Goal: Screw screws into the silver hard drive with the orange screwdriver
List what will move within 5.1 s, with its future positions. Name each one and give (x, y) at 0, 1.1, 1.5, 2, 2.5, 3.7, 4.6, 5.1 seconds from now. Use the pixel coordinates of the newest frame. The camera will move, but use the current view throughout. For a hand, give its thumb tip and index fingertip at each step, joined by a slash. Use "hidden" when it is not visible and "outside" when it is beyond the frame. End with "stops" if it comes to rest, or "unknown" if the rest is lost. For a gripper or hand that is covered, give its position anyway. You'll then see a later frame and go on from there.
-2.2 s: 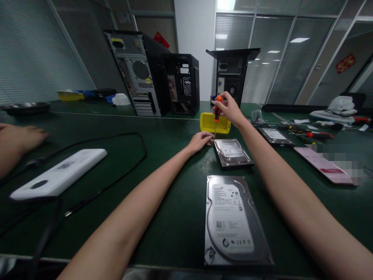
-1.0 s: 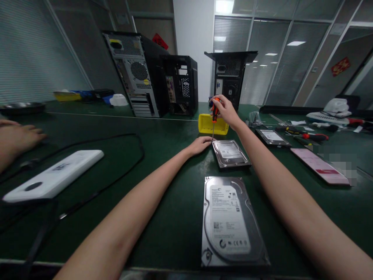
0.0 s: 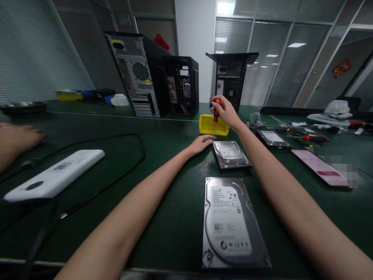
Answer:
left hand: (213, 141)/(217, 139) (214, 142)/(218, 141) (214, 142)/(218, 141) (220, 175)/(215, 130) (226, 172)/(213, 129) unknown

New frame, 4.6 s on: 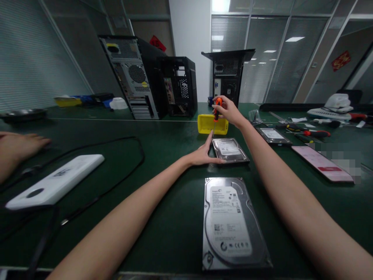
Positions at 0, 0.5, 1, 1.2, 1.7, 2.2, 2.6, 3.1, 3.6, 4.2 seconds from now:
left hand: (223, 164)/(210, 129) (223, 163)/(210, 129) (222, 164)/(210, 130) (222, 163)/(210, 130) (222, 157)/(211, 130) stops
right hand: (213, 107)/(213, 102) (209, 105)/(210, 100) (213, 100)/(209, 97) (213, 100)/(210, 99) (210, 104)/(211, 101) (216, 98)/(212, 98) (212, 100)/(210, 99) (213, 101)/(213, 97) (216, 98)/(212, 99) (214, 101)/(215, 100)

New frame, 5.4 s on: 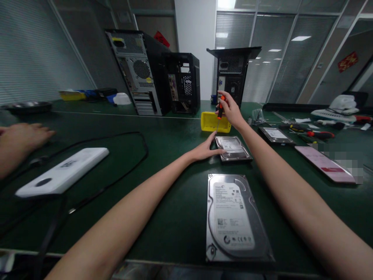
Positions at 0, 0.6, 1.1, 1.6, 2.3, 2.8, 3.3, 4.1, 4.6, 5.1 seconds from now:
right hand: (221, 98)/(217, 91) (216, 100)/(215, 95) (214, 101)/(216, 97) (211, 100)/(211, 100) (216, 98)/(217, 98) (215, 98)/(217, 99) (218, 99)/(216, 98) (219, 99)/(220, 100) (218, 100)/(221, 102) (220, 99)/(224, 103)

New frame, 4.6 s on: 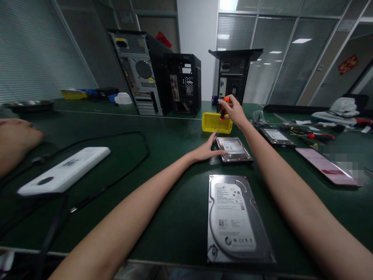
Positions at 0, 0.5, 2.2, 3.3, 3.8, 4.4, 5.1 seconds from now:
orange and black screwdriver: (222, 116) (224, 115) hidden (238, 124) stops
left hand: (226, 153)/(217, 131) (226, 153)/(216, 131) (209, 127)/(206, 120) (219, 122)/(221, 117) (220, 129)/(225, 125) (219, 126)/(224, 124) (219, 129)/(221, 129)

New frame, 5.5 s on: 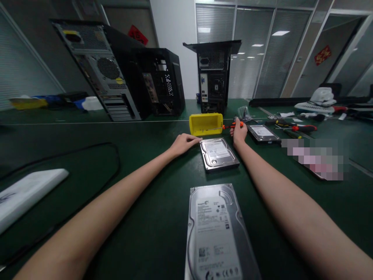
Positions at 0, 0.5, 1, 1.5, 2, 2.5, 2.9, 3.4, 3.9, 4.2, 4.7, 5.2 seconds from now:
orange and black screwdriver: (225, 127) (218, 125) (209, 117) (206, 118) (202, 118) (199, 117) (202, 117) (203, 116) (201, 117) stops
right hand: (237, 118)/(236, 124) (231, 108)/(229, 118) (209, 99)/(215, 106) (202, 102)/(209, 107) (194, 101)/(200, 104) (190, 98)/(189, 97) (193, 100)/(195, 98) (194, 97)/(193, 95) (192, 101)/(193, 96) (191, 104)/(194, 99) (192, 97)/(194, 100) (190, 100)/(194, 99)

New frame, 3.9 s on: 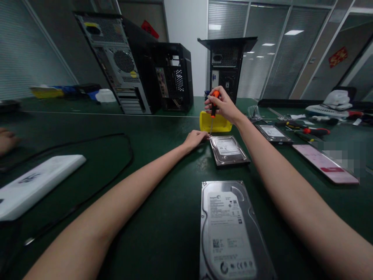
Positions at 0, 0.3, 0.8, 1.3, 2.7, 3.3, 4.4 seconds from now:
right hand: (206, 95)/(207, 90) (205, 98)/(208, 93) (206, 91)/(207, 95) (204, 94)/(208, 93) (209, 92)/(210, 96) (214, 87)/(209, 95) (203, 92)/(205, 95)

